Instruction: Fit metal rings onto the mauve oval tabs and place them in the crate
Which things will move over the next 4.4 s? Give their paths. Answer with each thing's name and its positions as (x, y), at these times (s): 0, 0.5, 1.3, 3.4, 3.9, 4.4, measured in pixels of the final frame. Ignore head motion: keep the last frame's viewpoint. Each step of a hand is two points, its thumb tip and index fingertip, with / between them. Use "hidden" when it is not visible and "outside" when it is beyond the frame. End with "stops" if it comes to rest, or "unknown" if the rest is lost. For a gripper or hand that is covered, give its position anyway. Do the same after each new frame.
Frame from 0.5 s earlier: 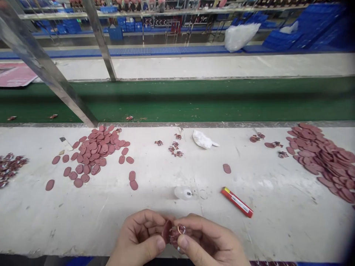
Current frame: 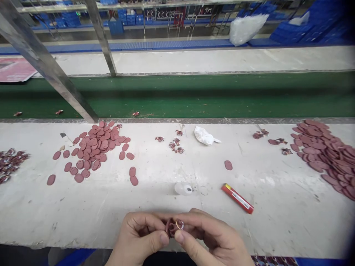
mauve oval tab: (170, 228) (170, 227) (168, 224) outside outside hidden
metal ring fitting: hidden (177, 223) (175, 220) outside outside hidden
left hand: (169, 235)/(167, 237) (168, 230)/(168, 235) (165, 224)/(165, 230) unknown

